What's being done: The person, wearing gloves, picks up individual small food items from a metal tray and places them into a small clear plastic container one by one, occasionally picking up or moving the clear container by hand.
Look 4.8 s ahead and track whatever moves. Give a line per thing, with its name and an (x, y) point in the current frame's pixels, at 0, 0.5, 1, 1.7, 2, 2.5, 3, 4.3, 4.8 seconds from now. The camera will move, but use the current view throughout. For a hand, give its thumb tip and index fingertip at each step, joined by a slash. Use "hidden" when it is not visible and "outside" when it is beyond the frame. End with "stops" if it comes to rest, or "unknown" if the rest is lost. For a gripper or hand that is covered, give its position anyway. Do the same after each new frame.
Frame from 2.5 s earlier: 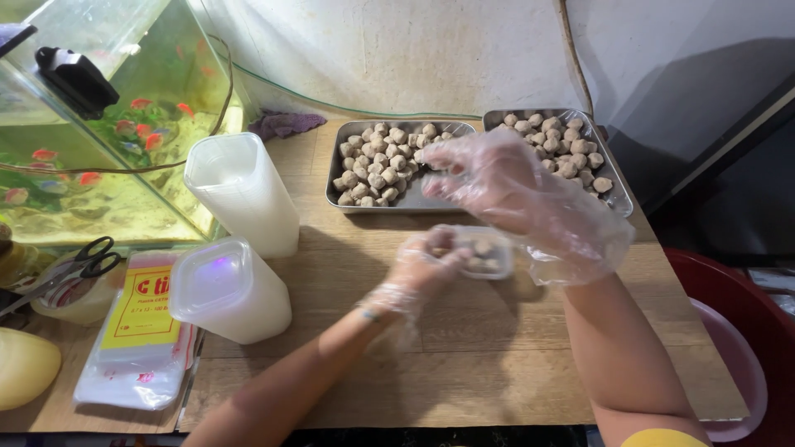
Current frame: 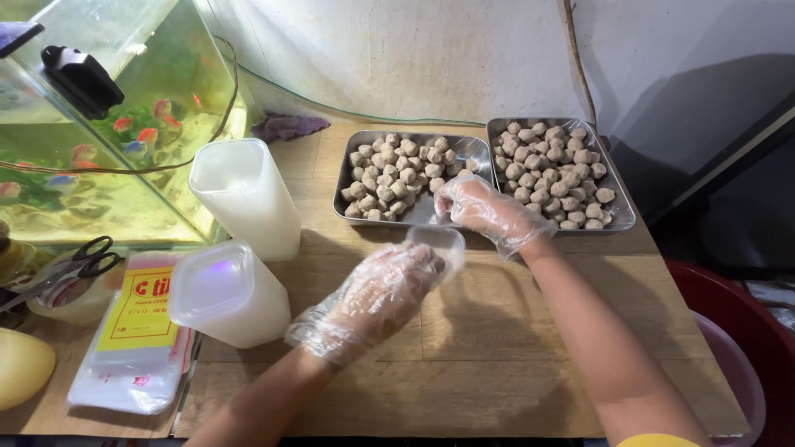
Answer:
round beige food ball: (443, 205) (444, 206) (446, 234) (449, 275) (449, 275) (450, 275) (448, 266) stops
round beige food ball: hidden hidden hidden (450, 180) (442, 236) (449, 261) (442, 253) hidden hidden
round beige food ball: hidden hidden hidden hidden hidden (437, 183) (445, 206) hidden hidden
left hand: (417, 269)/(428, 269) (403, 250)/(425, 258) (442, 276)/(434, 247) (390, 230)/(394, 224) (415, 281)/(416, 268) (425, 283)/(430, 255) (431, 279)/(417, 266) (436, 289)/(418, 253) (445, 282)/(444, 251)
right hand: (452, 221)/(438, 210) (434, 194)/(438, 214) (449, 207)/(450, 205) (443, 176)/(443, 180) (432, 213)/(434, 226) (424, 200)/(432, 186) (442, 205)/(442, 204) (419, 234)/(426, 245) (460, 183)/(467, 184)

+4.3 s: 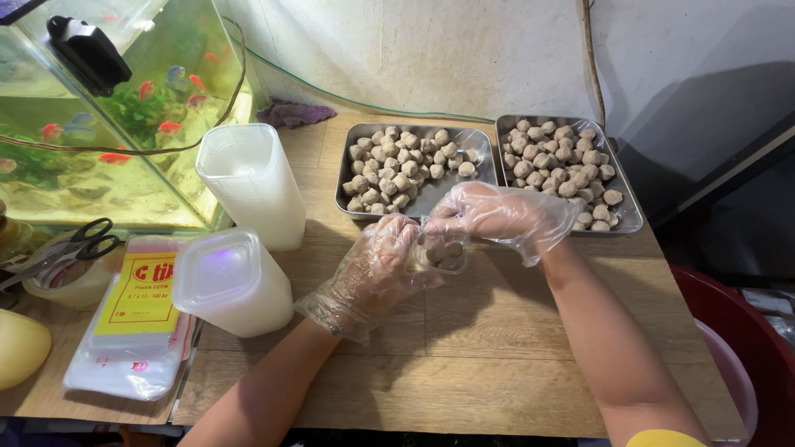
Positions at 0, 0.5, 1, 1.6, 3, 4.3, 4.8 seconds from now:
clear square plastic lid: (217, 269) (217, 269) (217, 269) (220, 265) (420, 236) (430, 231) (456, 247)
clear square plastic lid: hidden hidden hidden hidden (412, 236) (414, 241) (353, 255)
left hand: (437, 284)/(421, 248) (449, 278)/(448, 247) (425, 253)/(444, 264) (249, 319)/(245, 212) (452, 264)/(430, 194) (435, 263)/(416, 191) (397, 284)/(376, 237)
right hand: (424, 228)/(430, 241) (467, 179)/(473, 180) (475, 167)/(480, 171) (465, 186)/(452, 185) (417, 264)/(384, 197) (444, 269)/(399, 197) (453, 261)/(418, 198)

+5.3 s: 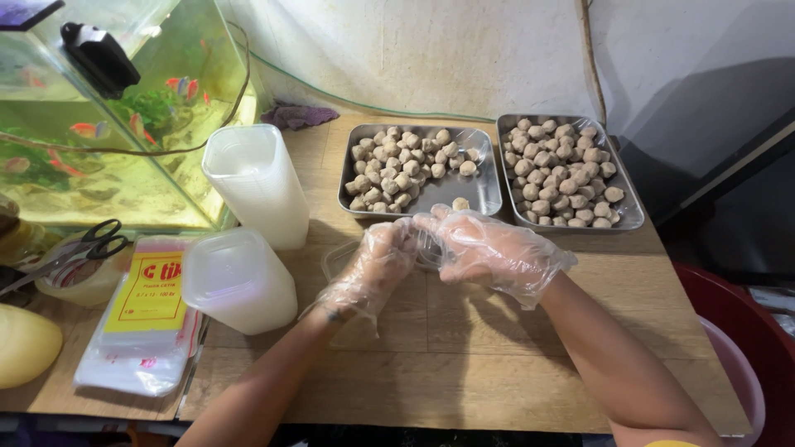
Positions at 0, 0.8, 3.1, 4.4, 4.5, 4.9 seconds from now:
small clear plastic container: (432, 247) (501, 268) hidden hidden hidden hidden
small clear plastic container: hidden hidden (363, 177) (460, 289) stops
clear square plastic lid: (432, 241) (499, 261) hidden hidden hidden hidden
clear square plastic lid: (347, 262) (402, 278) (407, 250) stops
left hand: (425, 250)/(423, 244) (500, 273)/(492, 260) (325, 227)/(350, 200) (385, 223)/(404, 214) (408, 228)/(406, 224) (434, 260)/(440, 220)
right hand: (458, 272)/(418, 219) (452, 198)/(440, 158) (413, 147)/(406, 148) (405, 224)/(395, 156) (412, 210)/(401, 169) (443, 175)/(441, 170)

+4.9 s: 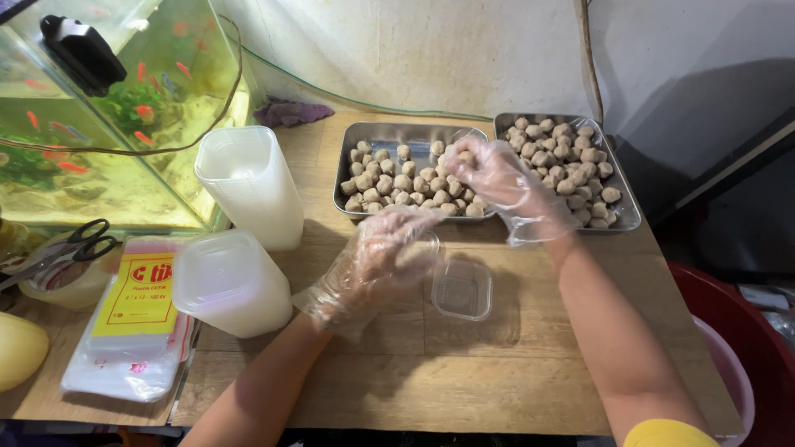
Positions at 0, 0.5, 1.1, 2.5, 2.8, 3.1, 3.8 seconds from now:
small clear plastic container: (461, 289) (475, 286) (465, 262) (447, 255) stops
clear square plastic lid: (416, 253) (416, 253) (416, 253) (416, 253) (416, 253) (405, 249) (391, 243)
round beige food ball: (463, 160) (448, 271) hidden hidden (454, 265) stops
round beige food ball: hidden hidden hidden (448, 211) (454, 246) (453, 253) hidden
left hand: (436, 261)/(443, 221) (449, 322)/(453, 247) (454, 294)/(456, 258) (445, 295)/(441, 273) (438, 291)/(447, 268) (435, 282)/(418, 240) (368, 238)/(369, 237)
right hand: (447, 176)/(445, 171) (447, 250)/(446, 249) (422, 219)/(430, 212) (454, 210)/(454, 207) (440, 232)/(434, 224) (417, 221)/(397, 215) (508, 227)/(459, 213)

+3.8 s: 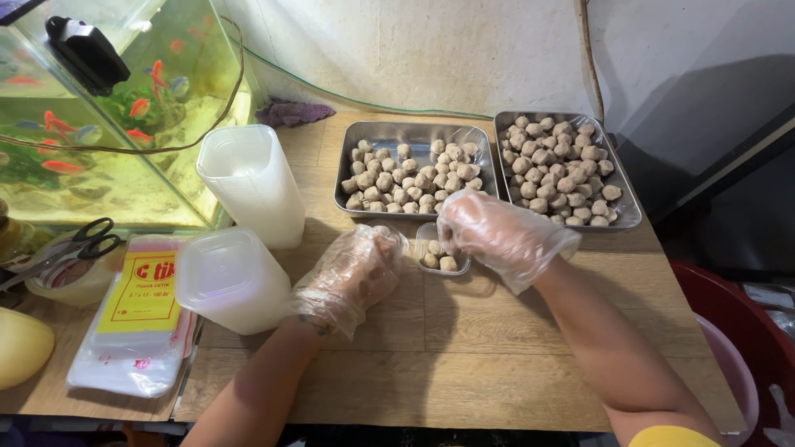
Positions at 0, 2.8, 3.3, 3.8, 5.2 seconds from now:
small clear plastic container: hidden (244, 154) (233, 125) (443, 264) (443, 253)
round beige food ball: hidden hidden hidden (460, 168) (447, 263)
left hand: (365, 238)/(366, 237) (194, 157)/(185, 157) (207, 156)/(202, 144) (439, 293)/(444, 276) (436, 294)/(427, 259)
right hand: (504, 226)/(455, 212) (501, 170)/(449, 183) (505, 180)/(457, 189) (450, 183)/(457, 177) (438, 209)/(443, 202)

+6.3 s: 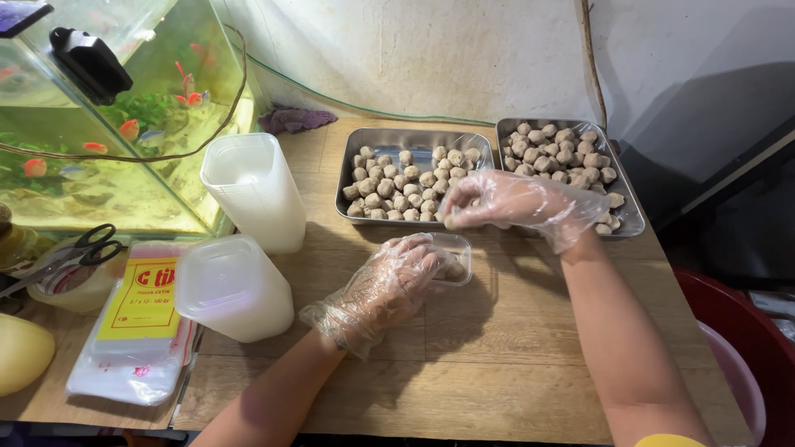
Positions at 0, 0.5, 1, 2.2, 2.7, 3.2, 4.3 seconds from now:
clear square plastic lid: (219, 276) (219, 276) (219, 276) (219, 276) (220, 272) (244, 264) (437, 253)
round beige food ball: (452, 221) hidden hidden (451, 254) (451, 254) (451, 254) hidden
round beige food ball: hidden hidden (443, 216) (432, 252) (432, 252) (432, 252) hidden
left hand: (442, 295)/(435, 264) (448, 304)/(437, 248) (457, 290)/(467, 242) (378, 325)/(371, 230) (246, 330)/(238, 239) (318, 314)/(252, 171) (437, 259)/(434, 248)
right hand: (449, 221)/(440, 217) (443, 216)/(458, 220) (442, 220)/(459, 219) (503, 190)/(451, 190) (487, 171)/(484, 173) (470, 205)/(455, 177) (411, 257)/(411, 225)

